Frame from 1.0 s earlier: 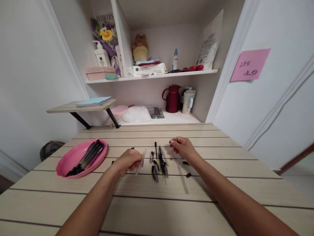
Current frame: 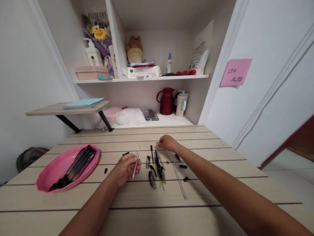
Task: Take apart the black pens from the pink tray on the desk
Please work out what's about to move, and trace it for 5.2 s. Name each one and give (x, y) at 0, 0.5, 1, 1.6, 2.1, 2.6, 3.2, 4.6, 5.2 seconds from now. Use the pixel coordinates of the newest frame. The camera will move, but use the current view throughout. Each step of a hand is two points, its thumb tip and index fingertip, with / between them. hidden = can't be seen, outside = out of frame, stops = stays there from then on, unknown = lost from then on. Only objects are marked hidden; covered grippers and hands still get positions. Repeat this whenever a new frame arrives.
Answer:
clear pen barrel: (136, 164) (137, 164) (138, 165) (139, 164) (142, 166) (142, 169) (142, 170) (144, 165) (143, 161)
black ink refill: (152, 155) (152, 155) (153, 147) (155, 142) (155, 141) (160, 136) (159, 136) (150, 145) (144, 152)
left hand: (138, 159)/(136, 160) (139, 160)/(137, 161) (140, 160)/(138, 162) (141, 160)/(139, 163) (144, 162)/(141, 165) (146, 165)/(143, 165) (147, 165)/(143, 166) (147, 162)/(143, 163) (146, 161)/(143, 162)
right hand: (158, 146)/(160, 147) (150, 151)/(152, 147) (152, 142)/(154, 144) (156, 138)/(158, 140) (157, 135)/(159, 136) (163, 129)/(164, 131) (162, 130)/(163, 132) (151, 140)/(153, 142) (150, 143)/(147, 142)

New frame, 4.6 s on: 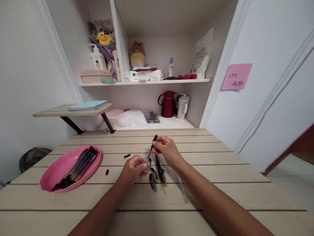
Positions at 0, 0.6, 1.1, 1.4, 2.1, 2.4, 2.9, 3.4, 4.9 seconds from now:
clear pen barrel: (146, 167) (145, 163) (143, 160) (141, 160) (141, 161) (141, 162) (141, 164) (148, 170) (149, 171)
black ink refill: (152, 147) (147, 154) (146, 154) (145, 153) (141, 154) (142, 156) (141, 158) hidden hidden
small silver pen tip: hidden hidden hidden hidden (172, 163) (172, 163) (172, 163) (168, 151) (157, 162)
left hand: (149, 164)/(144, 165) (147, 163)/(144, 164) (145, 160)/(143, 161) (144, 159)/(142, 160) (143, 160)/(144, 159) (141, 158)/(145, 154) (142, 158)/(145, 157) (153, 168)/(154, 170) (155, 170)/(156, 171)
right hand: (153, 143)/(155, 144) (152, 145)/(149, 145) (149, 147)/(149, 148) (145, 152)/(150, 157) (167, 137)/(166, 140) (179, 152)/(178, 154) (183, 159)/(181, 160) (170, 153)/(168, 152) (157, 167)/(156, 163)

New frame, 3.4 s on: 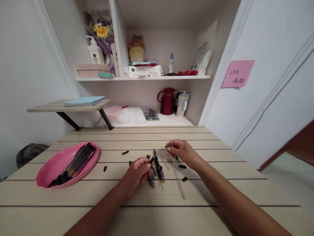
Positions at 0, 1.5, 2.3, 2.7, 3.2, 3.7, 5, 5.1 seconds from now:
small silver pen tip: (167, 148) (155, 158) (154, 156) (155, 156) (154, 155) (154, 155) (149, 149) (143, 146)
left hand: (151, 165)/(152, 167) (153, 167)/(154, 167) (152, 165)/(153, 166) (152, 165)/(153, 166) (151, 164)/(152, 166) (152, 166)/(152, 166) (149, 162)/(150, 161) (145, 160)/(145, 157)
right hand: (168, 150)/(167, 149) (155, 163)/(155, 159) (156, 158)/(153, 154) (155, 159)/(156, 158) (155, 159)/(154, 156) (154, 159)/(153, 159) (165, 148)/(163, 146) (173, 147)/(172, 149)

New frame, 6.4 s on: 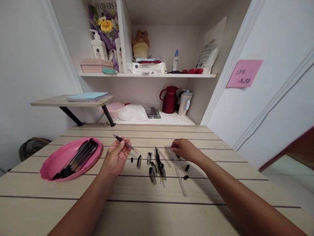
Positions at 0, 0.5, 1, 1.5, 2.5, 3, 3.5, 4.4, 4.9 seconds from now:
clear pen barrel: (127, 145) (131, 147) (139, 151) (141, 151) (143, 152) (144, 153) (145, 153) (136, 156) (139, 158)
small silver pen tip: (114, 136) (119, 138) (124, 144) (124, 145) (128, 147) (128, 146) (128, 146) (130, 137) (143, 140)
black pen end plug: (186, 177) (187, 175) (160, 155) (158, 156) (159, 157) (159, 159) (159, 159) (141, 171) (136, 175)
left hand: (125, 143)/(124, 139) (130, 145)/(129, 142) (137, 150)/(135, 147) (138, 151)/(135, 147) (143, 153)/(140, 149) (142, 153)/(139, 148) (141, 153)/(139, 149) (136, 149)/(137, 141) (141, 152)/(144, 149)
right hand: (175, 151)/(174, 153) (191, 176)/(189, 178) (159, 155)/(159, 154) (158, 158)/(160, 156) (161, 153)/(161, 160) (162, 155)/(160, 166) (158, 163)/(160, 164) (156, 165)/(157, 167) (153, 161)/(156, 164)

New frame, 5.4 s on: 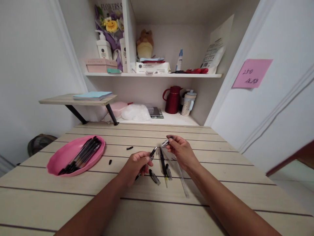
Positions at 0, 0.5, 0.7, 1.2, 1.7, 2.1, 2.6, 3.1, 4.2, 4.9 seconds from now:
clear pen barrel: (147, 163) (149, 160) (151, 159) (151, 159) (103, 141) (83, 151) hidden hidden hidden hidden
clear pen cap with black clip: (166, 142) (159, 148) (159, 151) (159, 153) (113, 130) (92, 142) hidden hidden hidden hidden
second clear pen barrel: hidden hidden hidden hidden (175, 158) (175, 158) (175, 158) (175, 158) (177, 157) (161, 158)
left hand: (151, 159)/(154, 157) (153, 162)/(154, 161) (152, 161)/(152, 170) (154, 162)/(154, 168) (110, 142)/(110, 140) (88, 152)/(85, 149) (133, 160)/(134, 160) (144, 157)/(144, 158) (154, 162)/(156, 164) (161, 155)/(165, 159)
right hand: (169, 140)/(168, 138) (162, 146)/(161, 144) (160, 148)/(159, 147) (158, 151)/(157, 151) (179, 146)/(176, 148) (190, 148)/(187, 150) (189, 151)/(188, 154) (182, 154)/(181, 155) (183, 158)/(182, 155) (172, 160)/(172, 160)

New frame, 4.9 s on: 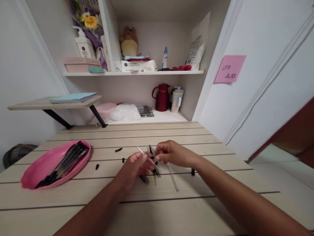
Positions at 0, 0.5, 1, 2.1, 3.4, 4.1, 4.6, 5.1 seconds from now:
second clear pen barrel: (148, 158) (145, 163) (150, 162) (130, 156) (131, 157) (136, 165) stops
black rubber pen grip: (193, 172) (188, 166) (157, 152) (130, 145) (131, 146) (140, 152) (142, 153) (142, 154)
second black ink refill: (152, 153) (152, 153) (152, 153) (152, 153) (151, 151) (154, 139) stops
left hand: (147, 155)/(152, 158) (147, 159)/(152, 161) (151, 164)/(157, 167) (131, 150)/(135, 148) (133, 151)/(137, 150) (139, 156)/(142, 157) (141, 158)/(144, 161) (141, 158)/(145, 158)
right hand: (158, 159)/(159, 159) (187, 165)/(184, 164) (158, 151)/(159, 148) (157, 152)/(157, 154) (153, 145)/(153, 148) (158, 131)/(159, 136) (160, 129)/(162, 132) (160, 130)/(161, 134)

